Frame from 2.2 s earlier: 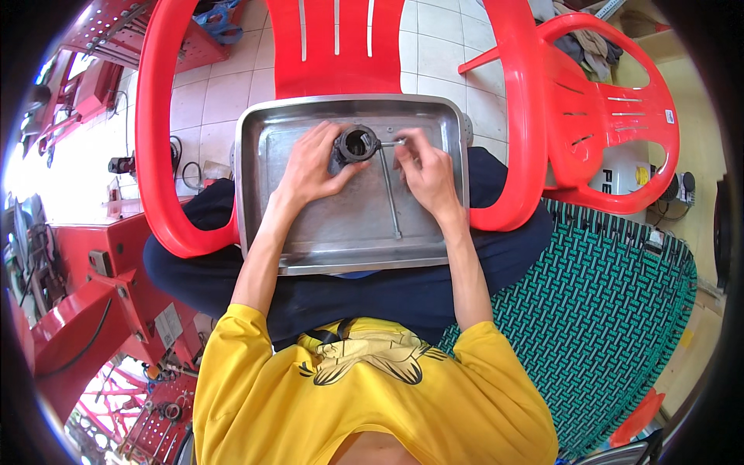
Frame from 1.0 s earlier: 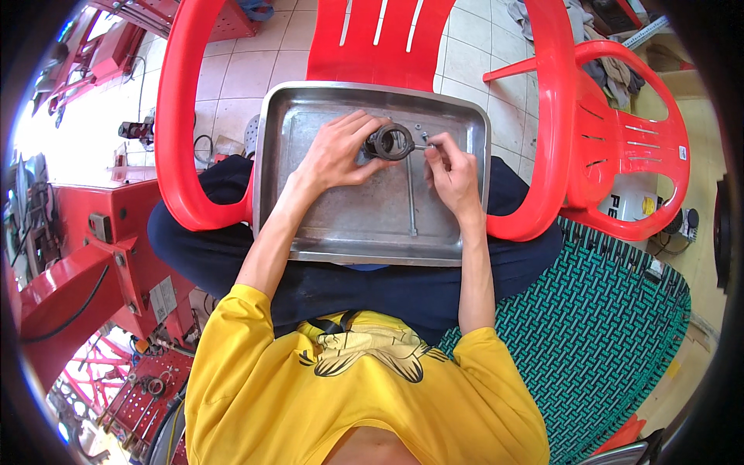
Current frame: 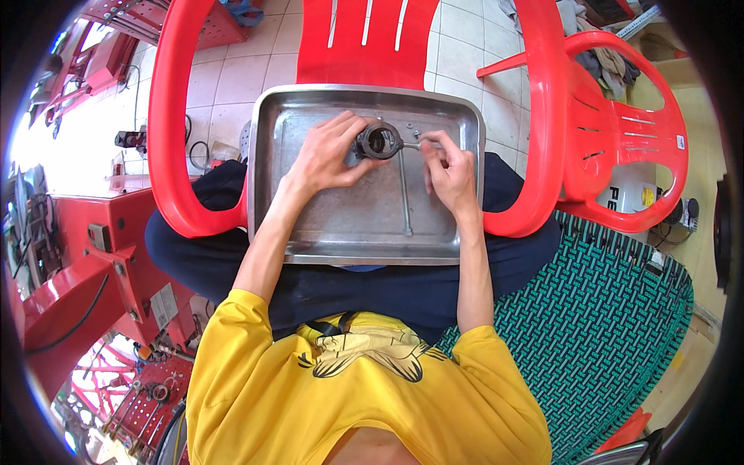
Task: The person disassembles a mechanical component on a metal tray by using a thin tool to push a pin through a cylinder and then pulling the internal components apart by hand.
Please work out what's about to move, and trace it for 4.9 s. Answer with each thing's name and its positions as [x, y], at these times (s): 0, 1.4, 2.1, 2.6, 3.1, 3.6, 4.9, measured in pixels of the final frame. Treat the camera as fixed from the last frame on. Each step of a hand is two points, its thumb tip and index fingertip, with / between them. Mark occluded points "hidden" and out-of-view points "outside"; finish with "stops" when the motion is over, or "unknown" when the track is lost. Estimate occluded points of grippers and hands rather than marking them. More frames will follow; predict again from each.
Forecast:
left hand: [377, 162]/[374, 124] [380, 163]/[378, 124] [378, 159]/[372, 122] [377, 161]/[372, 122] [376, 161]/[369, 123] [372, 163]/[377, 128] [362, 169]/[370, 134]
right hand: [414, 145]/[420, 139] [416, 145]/[421, 139] [413, 145]/[415, 139] [410, 150]/[414, 137] [408, 147]/[414, 133] [414, 145]/[418, 140] [404, 156]/[410, 155]

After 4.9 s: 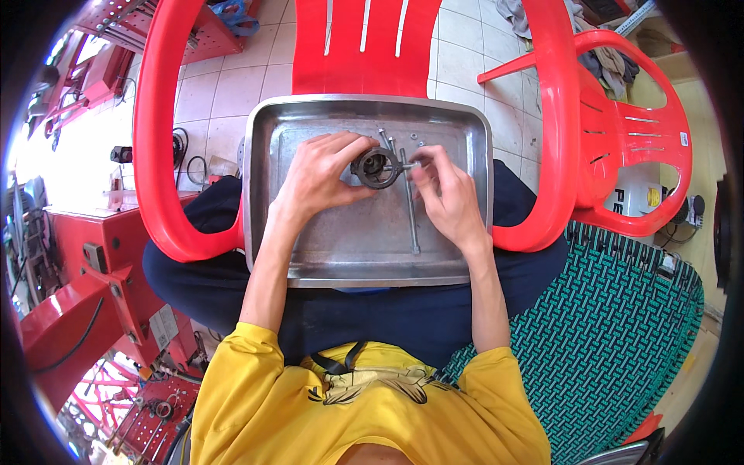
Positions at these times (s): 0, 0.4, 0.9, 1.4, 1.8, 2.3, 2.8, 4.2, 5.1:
right hand: [410, 169]/[416, 168] [409, 173]/[414, 165] [404, 172]/[411, 164] [405, 172]/[410, 166] [406, 172]/[410, 167] [406, 168]/[411, 167] [403, 174]/[410, 166] [399, 175]/[407, 165] [396, 176]/[403, 173]

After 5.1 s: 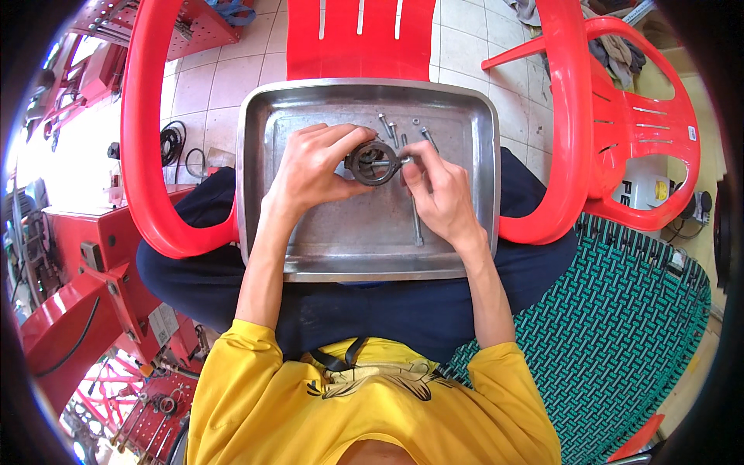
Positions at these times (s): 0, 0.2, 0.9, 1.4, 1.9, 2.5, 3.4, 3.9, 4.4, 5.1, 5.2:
dark metal cylinder: [373, 163] [373, 164] [373, 162] [377, 161] [375, 163] [366, 153] [393, 144] [388, 141] [377, 146] stops
silver hex bolt: [398, 162] [394, 164] [395, 162] [399, 160] [398, 152] [376, 128] [371, 129] [364, 128] [348, 150] [345, 145] [345, 144]
silver hex bolt: [427, 136] [427, 136] [427, 136] [427, 136] [427, 136] [447, 125] [447, 145] [434, 155] [424, 150] stops
left hand: [357, 178]/[372, 136] [363, 182]/[373, 138] [359, 178]/[372, 135] [368, 176]/[382, 134] [381, 186]/[376, 138] [383, 180]/[358, 139] [380, 167]/[351, 157] [389, 174]/[383, 109] [382, 176]/[375, 123] [379, 176]/[373, 116] [379, 172]/[372, 115]
right hand: [398, 164]/[406, 161] [397, 168]/[408, 167] [396, 168]/[404, 160] [403, 161]/[409, 158] [431, 147]/[444, 137] [441, 132]/[441, 123] [432, 146]/[443, 136] [421, 149]/[431, 150] [414, 151]/[420, 146] stops

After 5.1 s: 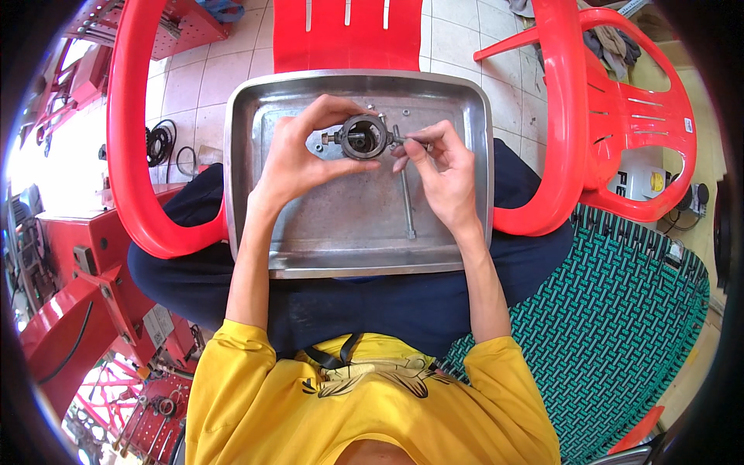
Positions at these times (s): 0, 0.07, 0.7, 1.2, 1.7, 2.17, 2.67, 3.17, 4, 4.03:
left hand: [368, 168]/[362, 108] [369, 165]/[360, 107] [367, 171]/[367, 121] [365, 170]/[366, 123] [365, 170]/[365, 124] [366, 170]/[365, 123] [370, 170]/[363, 122] [367, 170]/[365, 123] [371, 164]/[356, 116] [371, 165]/[356, 116]
right hand: [402, 143]/[407, 140] [403, 142]/[406, 135] [418, 137]/[419, 139] [415, 144]/[420, 157] [414, 138]/[414, 137] [425, 146]/[424, 134] [426, 139]/[419, 134] [432, 130]/[426, 164] [426, 130]/[422, 129] [426, 129]/[422, 131]

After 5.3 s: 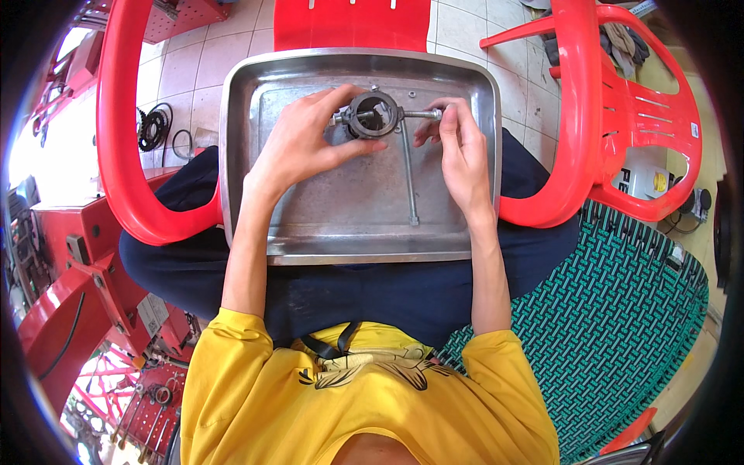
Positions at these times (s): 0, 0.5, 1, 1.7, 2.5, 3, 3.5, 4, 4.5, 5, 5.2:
silver hex bolt: [423, 114] [424, 107] [423, 111] [422, 116] [421, 121] stops
left hand: [373, 147]/[359, 98] [375, 145]/[357, 91] [371, 146]/[355, 96] [367, 149]/[359, 94] stops
right hand: [443, 106]/[428, 116] [435, 107]/[431, 107] [430, 110]/[431, 107] [434, 111]/[433, 110] [435, 114]/[427, 125] [437, 109]/[430, 129] [433, 115]/[432, 135] [424, 122]/[431, 134] [417, 122]/[430, 128] stops

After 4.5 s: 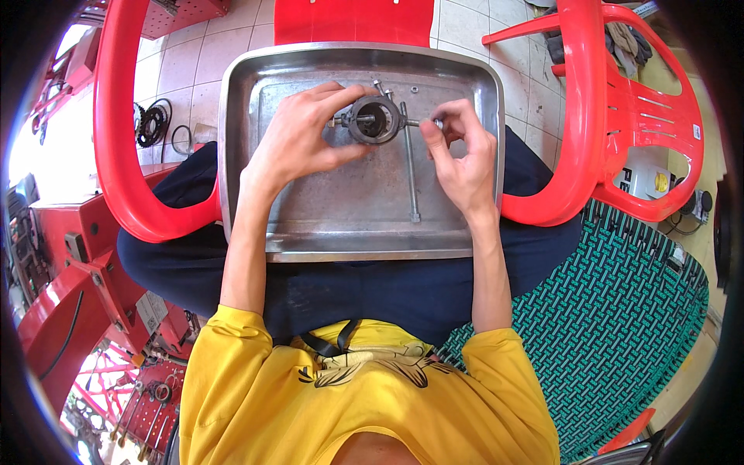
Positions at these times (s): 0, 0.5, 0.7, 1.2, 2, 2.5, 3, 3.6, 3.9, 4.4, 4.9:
right hand: [420, 117]/[432, 123] [416, 121]/[430, 118] [420, 119]/[429, 120] [428, 120]/[431, 122] [431, 115]/[424, 119] [430, 115]/[429, 116] [412, 128]/[423, 117] [416, 123]/[429, 112] [435, 113]/[429, 111] [426, 117]/[427, 116] [422, 120]/[425, 122]

